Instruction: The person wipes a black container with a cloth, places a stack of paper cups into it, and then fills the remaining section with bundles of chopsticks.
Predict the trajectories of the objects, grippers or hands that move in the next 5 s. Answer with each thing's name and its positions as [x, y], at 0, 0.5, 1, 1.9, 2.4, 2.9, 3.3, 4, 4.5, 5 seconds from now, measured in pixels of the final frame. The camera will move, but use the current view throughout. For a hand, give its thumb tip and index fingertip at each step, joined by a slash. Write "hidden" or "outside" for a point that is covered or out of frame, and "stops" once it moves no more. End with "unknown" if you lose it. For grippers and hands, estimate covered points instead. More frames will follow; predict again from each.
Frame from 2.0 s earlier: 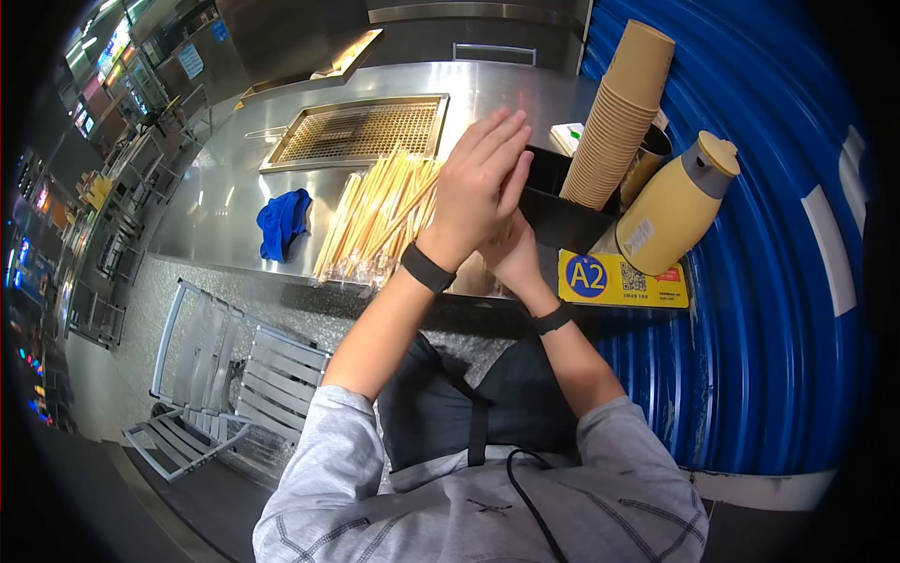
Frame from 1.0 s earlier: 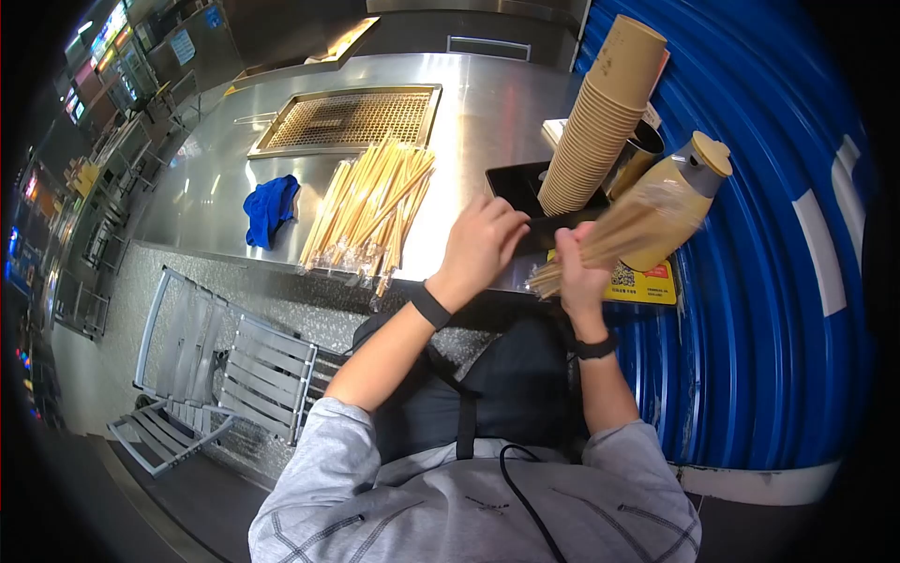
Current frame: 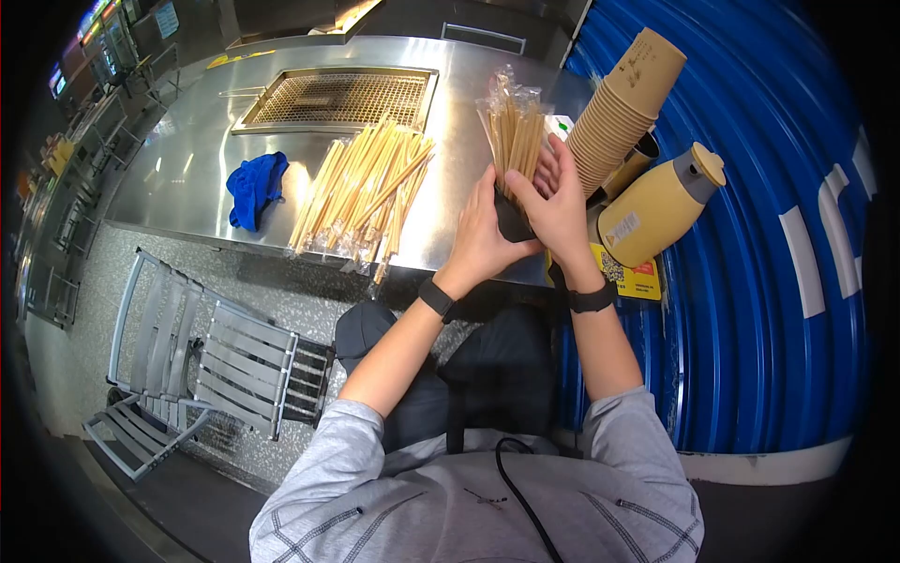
bundle of wrapped chopsticks: [515, 141] [529, 160] [561, 169] [550, 168] [543, 163] [539, 167] [539, 168] [541, 170] [543, 169] [553, 166]
bundle of wrapped chopsticks: hidden hidden hidden hidden [394, 175] [396, 180] [387, 121] [448, 150] [459, 165] [448, 177]
left hand: [539, 243]/[493, 165] [549, 250]/[505, 187] [549, 246]/[508, 183] [492, 252]/[456, 189] [405, 216]/[375, 179] [401, 191]/[380, 185] [397, 144]/[384, 133] [481, 178]/[457, 163] [487, 192]/[473, 172] [498, 213]/[487, 228]
right hand: [509, 177]/[546, 141] [505, 174]/[511, 163] [527, 169]/[531, 166] [518, 174]/[520, 168] [509, 177]/[524, 162] [518, 178]/[534, 162] [517, 176]/[536, 161] [513, 180]/[529, 160] [514, 180]/[521, 181] [541, 211]/[592, 153]

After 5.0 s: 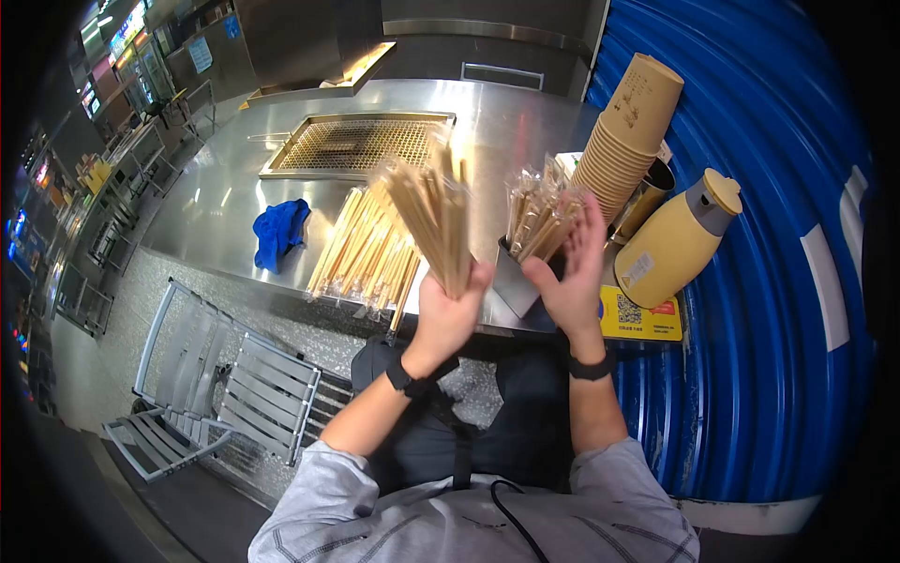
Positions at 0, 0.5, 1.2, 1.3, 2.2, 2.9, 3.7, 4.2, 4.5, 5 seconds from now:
bundle of wrapped chopsticks: [540, 215] [533, 216] [531, 209] [533, 205] [525, 203] [524, 202] [533, 207] [543, 220] [554, 236] [554, 236]
bundle of wrapped chopsticks: [437, 232] [649, 352] [581, 278] [603, 275] [578, 227] [542, 208] hidden hidden hidden hidden
bundle of wrapped chopsticks: hidden hidden hidden hidden hidden hidden [407, 234] [408, 228] [395, 184] [624, 381]
left hand: [487, 266]/[477, 281] [562, 360]/[527, 270] [555, 246]/[548, 220] [554, 234]/[550, 226] [539, 254]/[534, 206] [548, 290]/[485, 198] [416, 284]/[399, 253] [397, 266]/[393, 243] [402, 242]/[379, 205] [531, 384]/[558, 357]
right hand: [524, 264]/[587, 196] [688, 322]/[677, 324] [560, 245]/[550, 235] [586, 231]/[576, 227] [551, 216]/[550, 222] [500, 236]/[509, 213] [496, 240]/[508, 211] [515, 264]/[580, 183] [538, 292]/[609, 224] [619, 368]/[587, 358]

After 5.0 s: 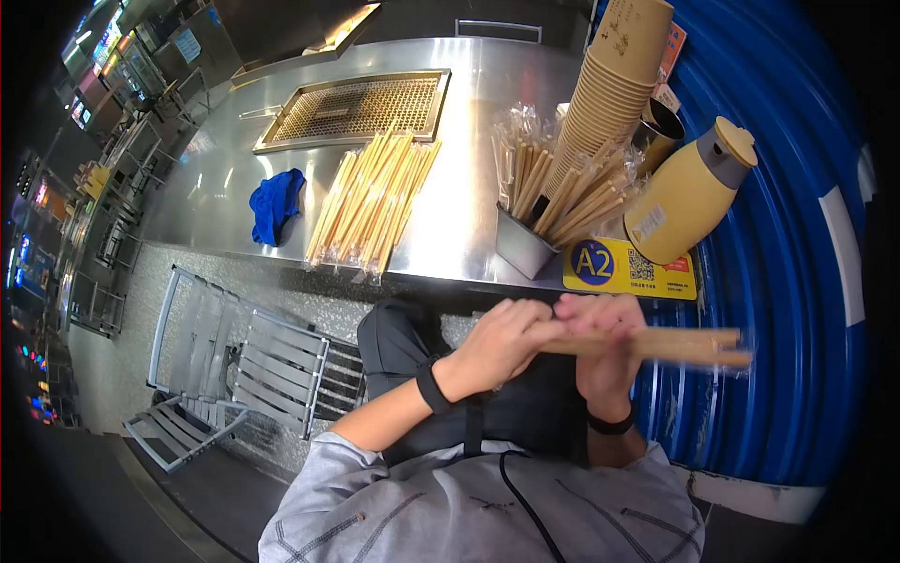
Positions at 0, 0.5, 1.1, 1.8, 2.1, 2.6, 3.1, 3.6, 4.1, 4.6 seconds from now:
black rectangular container: [527, 242] [527, 242] [527, 242] [527, 242] [527, 242] [527, 242] [527, 242] [527, 242] [532, 248] [502, 189]
stack of brown paper cups: [606, 99] [606, 99] [606, 99] [606, 99] [606, 99] [606, 99] [606, 99] [606, 99] [607, 72] [532, 84]
bundle of wrapped chopsticks: [555, 186] [555, 186] [579, 175] [528, 152] [528, 153] [524, 150] [519, 152] [533, 164] [574, 186] [597, 184]
bundle of wrapped chopsticks: [636, 345] [649, 223] [634, 214] [706, 239] [696, 181] [584, 185] [586, 179] [580, 199] hidden hidden
left hand: [537, 347]/[564, 317] [574, 250]/[467, 144] [584, 218]/[552, 145] [558, 180]/[547, 149] [562, 175]/[552, 149] [559, 172]/[541, 137] [553, 176]/[531, 133] [510, 154]/[536, 134] [526, 196]/[533, 153] [552, 262]/[552, 201]
right hand: [630, 331]/[595, 319] [629, 214]/[638, 221] [607, 212]/[600, 208] [691, 221]/[667, 224] [669, 158]/[652, 166] [563, 197]/[610, 136] [601, 159]/[592, 137] [528, 211]/[600, 148] [512, 231]/[539, 183] [545, 224]/[600, 184]

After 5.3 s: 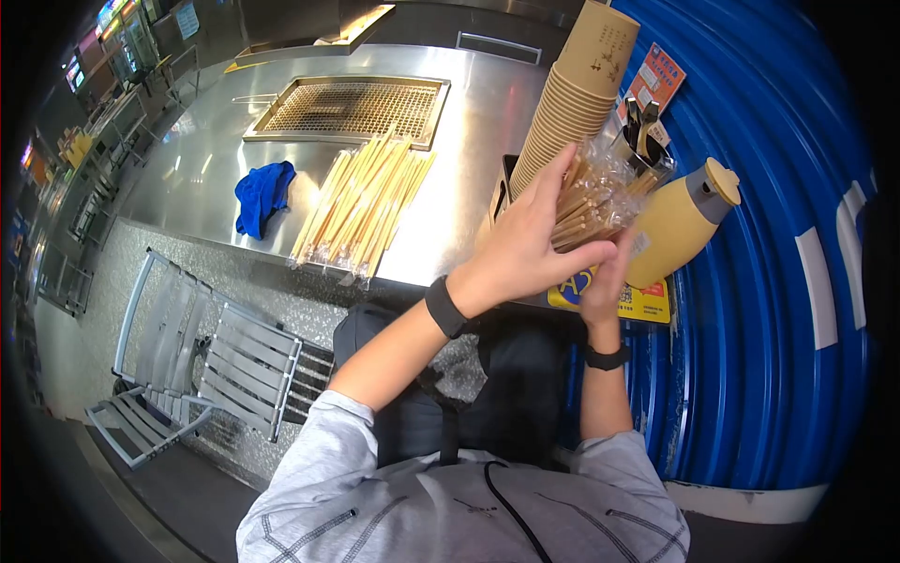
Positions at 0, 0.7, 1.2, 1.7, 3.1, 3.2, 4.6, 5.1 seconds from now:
bundle of wrapped chopsticks: [596, 201] [603, 214] [594, 218] [584, 228] [587, 226] stops
bundle of wrapped chopsticks: hidden hidden hidden [384, 194] [402, 200] [405, 202] [423, 160] [420, 167]
left hand: [602, 250]/[569, 143] [568, 268]/[566, 191] [545, 281]/[547, 216] [368, 234]/[360, 215] [399, 249]/[382, 223] [394, 245]/[383, 223] [465, 163]/[450, 165] [460, 177]/[448, 185]
right hand: [605, 248]/[635, 194] [583, 252]/[683, 172] [564, 211]/[591, 193] [566, 213]/[604, 196] [564, 214]/[597, 201] stops

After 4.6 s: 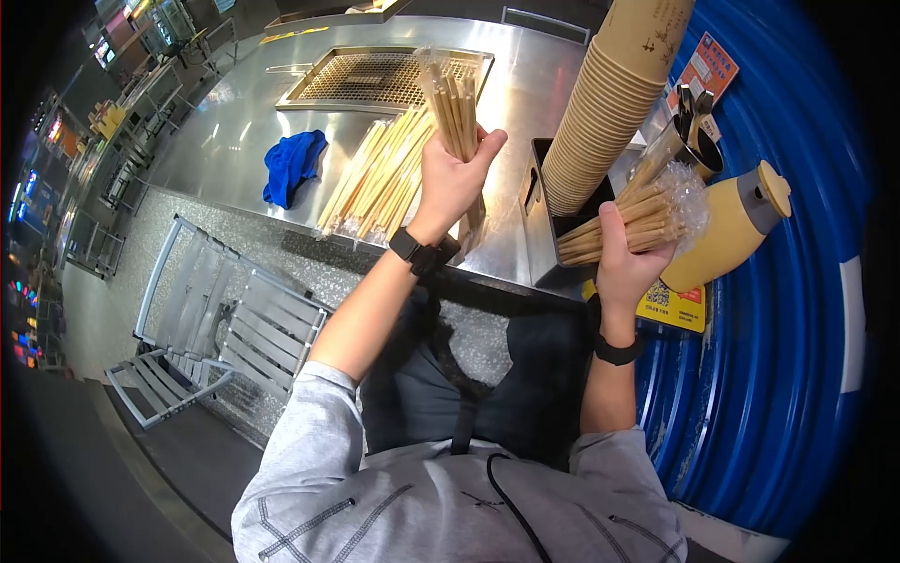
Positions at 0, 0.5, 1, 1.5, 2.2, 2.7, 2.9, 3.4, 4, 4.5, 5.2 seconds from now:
bundle of wrapped chopsticks: [631, 222] [637, 220] [652, 218] [664, 215] [668, 213] [653, 215] [647, 215] [630, 215] [596, 226] [614, 225] [631, 234]
bundle of wrapped chopsticks: [456, 134] [451, 141] [558, 102] [610, 142] [641, 186] [623, 212] hidden hidden hidden hidden hidden
left hand: [501, 139]/[486, 141] [495, 154]/[482, 162] [621, 141]/[594, 148] [631, 202]/[618, 200] [629, 230]/[633, 175] [608, 250]/[608, 187] [603, 247]/[599, 182] [607, 268]/[592, 187] [409, 220]/[390, 190] [401, 207]/[386, 194] [412, 213]/[395, 191]
right hand: [608, 203]/[647, 192] [605, 208]/[643, 197] [604, 209]/[642, 196] [608, 212]/[639, 192] [682, 219]/[747, 151] [635, 206]/[629, 174] [730, 214]/[751, 132] [710, 179]/[748, 109] [653, 175]/[648, 142] [656, 178]/[653, 149] [658, 180]/[656, 151]

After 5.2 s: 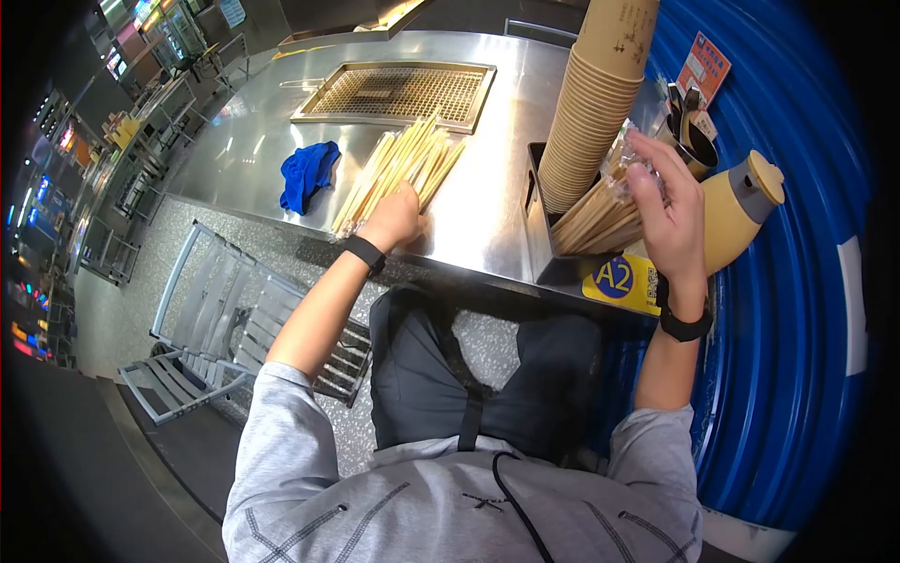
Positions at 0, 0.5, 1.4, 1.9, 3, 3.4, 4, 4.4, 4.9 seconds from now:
bundle of wrapped chopsticks: [602, 214] [610, 196] stops
small bundle of wrapped chopsticks: [426, 177] [450, 159] [618, 293] [604, 284] [709, 232] [628, 215] hidden hidden hidden
few wrapped chopsticks: hidden hidden hidden [554, 278] [551, 162] [558, 170] [540, 181] [615, 319] [706, 263]
left hand: [420, 217]/[404, 197] [446, 214]/[447, 185] [564, 330]/[552, 311] [553, 324]/[553, 310] [575, 247]/[552, 180] [581, 261]/[565, 190] [565, 263]/[541, 196] [570, 332]/[562, 335] [545, 278]/[545, 268]
right hand: [635, 169]/[634, 144] [640, 163]/[644, 131] [599, 309]/[603, 294] [594, 294]/[597, 270] [702, 229]/[706, 211] [589, 246]/[586, 234] [614, 218]/[615, 192] [605, 335]/[607, 263] [707, 243]/[703, 235]

